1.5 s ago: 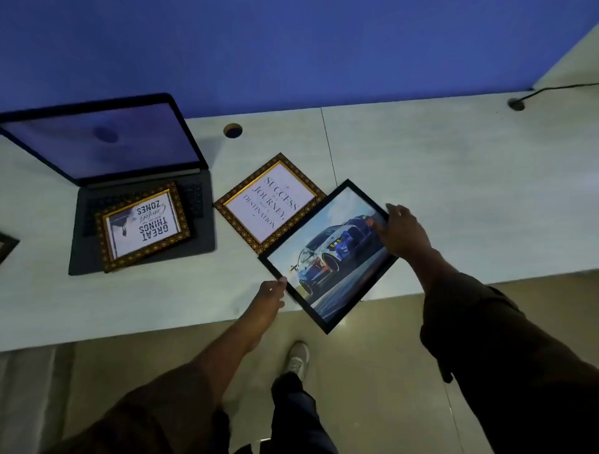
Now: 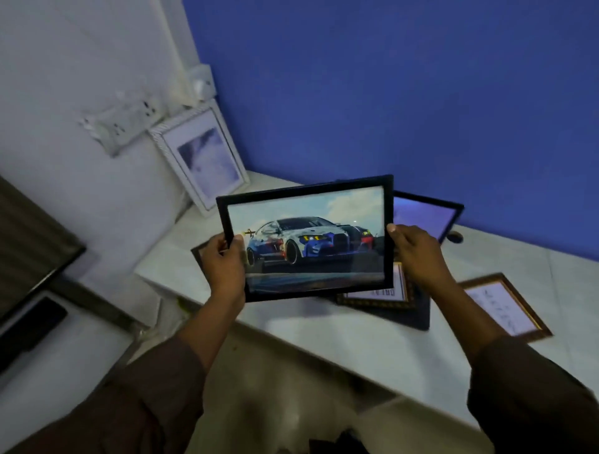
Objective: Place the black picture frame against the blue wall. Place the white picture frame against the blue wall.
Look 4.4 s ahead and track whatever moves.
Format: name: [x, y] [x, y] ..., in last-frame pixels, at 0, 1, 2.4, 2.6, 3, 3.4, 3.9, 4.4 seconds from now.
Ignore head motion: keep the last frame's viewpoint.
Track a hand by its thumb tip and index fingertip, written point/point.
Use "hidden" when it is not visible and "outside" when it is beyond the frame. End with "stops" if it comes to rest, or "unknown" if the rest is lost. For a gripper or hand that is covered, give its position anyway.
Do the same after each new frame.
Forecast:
black picture frame with car photo: [309, 240] [277, 142] [307, 168] [307, 165] [294, 163] stops
white patterned 'Small Steps' picture frame: [204, 157] [204, 157] [204, 157] [204, 157] [204, 157] [203, 156] [211, 154] [231, 146]
left hand: [238, 236]/[238, 236] [228, 127]/[222, 117] [266, 157]/[256, 153] [262, 159]/[254, 157] [224, 171]/[208, 175] [187, 176]/[180, 177] [190, 173]/[191, 174] [202, 145]/[201, 153]
right hand: [393, 226]/[388, 245] [327, 121]/[329, 134] [328, 156]/[343, 157] [327, 150]/[350, 144] [280, 147]/[292, 135] [229, 145]/[238, 138] [231, 145]/[233, 138] [269, 107]/[285, 83]

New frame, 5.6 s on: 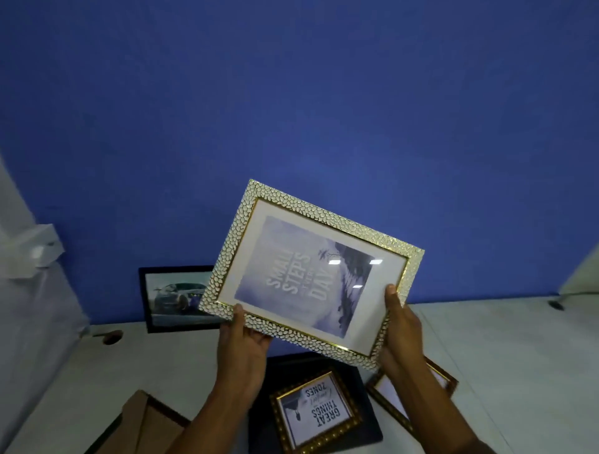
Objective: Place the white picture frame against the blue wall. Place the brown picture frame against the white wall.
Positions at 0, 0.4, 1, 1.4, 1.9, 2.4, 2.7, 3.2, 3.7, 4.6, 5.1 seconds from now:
white patterned 'Small Steps' picture frame: [309, 274] [327, 277] [417, 269] [421, 266] [393, 273] [382, 277] stops
brown-gold 'Success is a Journey' picture frame: [398, 393] [398, 393] [398, 393] [398, 393] [398, 393] [398, 393] [398, 393] [398, 393] [409, 402] [347, 431] [187, 426]
left hand: [244, 307]/[245, 296] [288, 293]/[287, 278] [392, 261]/[390, 259] [403, 266]/[394, 268] [378, 270]/[368, 266] [367, 276]/[359, 269] [377, 287]/[362, 283] [396, 354]/[374, 353] [391, 372]/[381, 367] [315, 430]/[319, 428] outside
right hand: [388, 288]/[375, 295] [427, 297]/[424, 292] [475, 266]/[467, 279] [466, 265]/[464, 274] [430, 275]/[435, 281] [416, 280]/[419, 287] [416, 285]/[420, 284] [448, 362]/[453, 359] [446, 390]/[454, 392] [386, 408]/[386, 418] [228, 391]/[228, 396]

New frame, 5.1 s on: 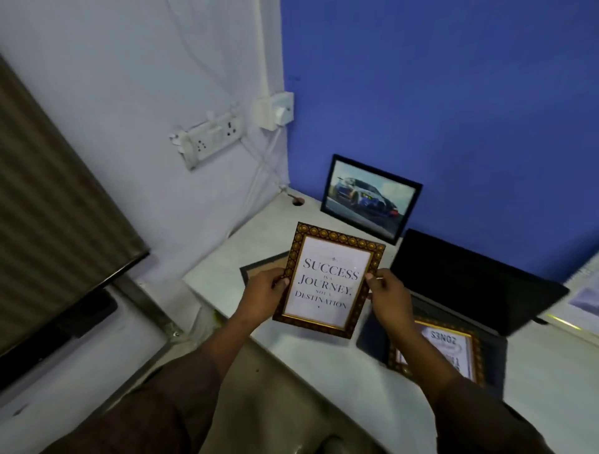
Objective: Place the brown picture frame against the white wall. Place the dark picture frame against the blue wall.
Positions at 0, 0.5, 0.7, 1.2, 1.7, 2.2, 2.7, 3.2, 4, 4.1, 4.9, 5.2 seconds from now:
brown-gold 'Success is a Journey' picture frame: [328, 280] [288, 229] [281, 221] [273, 208] [265, 202] stops
dark 'Stay Focused' picture frame: [262, 269] [262, 269] [262, 269] [262, 269] [262, 269] [262, 269] [262, 269] [285, 295] [289, 265] [291, 261] [368, 263] [417, 314]
left hand: [285, 279]/[292, 276] [251, 225]/[255, 223] [248, 220]/[251, 222] [248, 212]/[250, 216] [245, 209]/[244, 211] [242, 208]/[242, 210] [251, 231]/[242, 233] [253, 270]/[251, 282] [261, 245]/[263, 248] [265, 239]/[266, 243] [319, 240]/[337, 264] [372, 265]/[392, 298]
right hand: [369, 274]/[366, 279] [323, 211]/[319, 210] [310, 201]/[308, 199] [290, 185]/[290, 184] [279, 181]/[283, 180] [280, 187]/[287, 181] [295, 223]/[303, 214] [308, 277]/[319, 272] [308, 263]/[316, 260] [306, 268]/[316, 259] [402, 272]/[400, 266] [452, 334]/[453, 324]

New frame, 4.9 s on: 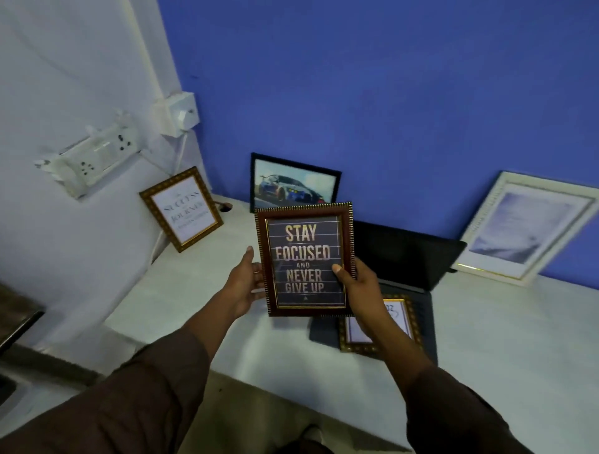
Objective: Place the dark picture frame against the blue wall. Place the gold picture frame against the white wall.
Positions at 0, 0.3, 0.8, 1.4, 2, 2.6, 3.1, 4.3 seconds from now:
dark 'Stay Focused' picture frame: [306, 259] [358, 297] [444, 330] [495, 323] [491, 320] [509, 318] stops
gold 'Great Things' picture frame: [386, 323] [386, 323] [386, 323] [386, 323] [386, 323] [386, 323] [382, 324] [345, 306]
left hand: [252, 249]/[276, 269] [309, 263]/[334, 290] [425, 283]/[436, 309] [492, 285]/[510, 302] [489, 282]/[507, 296] [466, 289]/[462, 300] [372, 316]/[378, 323] [334, 277]/[318, 259]
right hand: [337, 264]/[335, 258] [389, 312]/[389, 301] [499, 357]/[490, 342] [544, 343]/[550, 329] [532, 333]/[539, 322] [536, 359]/[561, 353] [434, 358]/[448, 348] [388, 287]/[383, 291]

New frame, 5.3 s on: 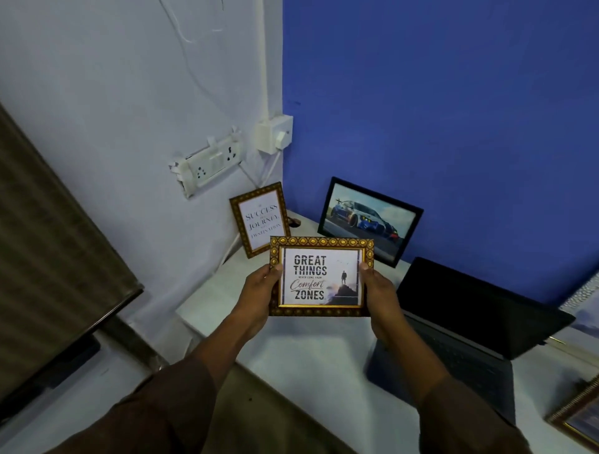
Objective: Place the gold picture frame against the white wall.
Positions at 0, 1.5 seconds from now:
gold 'Great Things' picture frame: [320, 276] [314, 262]
left hand: [281, 265]/[292, 261] [279, 226]/[302, 237]
right hand: [362, 263]/[347, 270] [330, 239]/[334, 246]

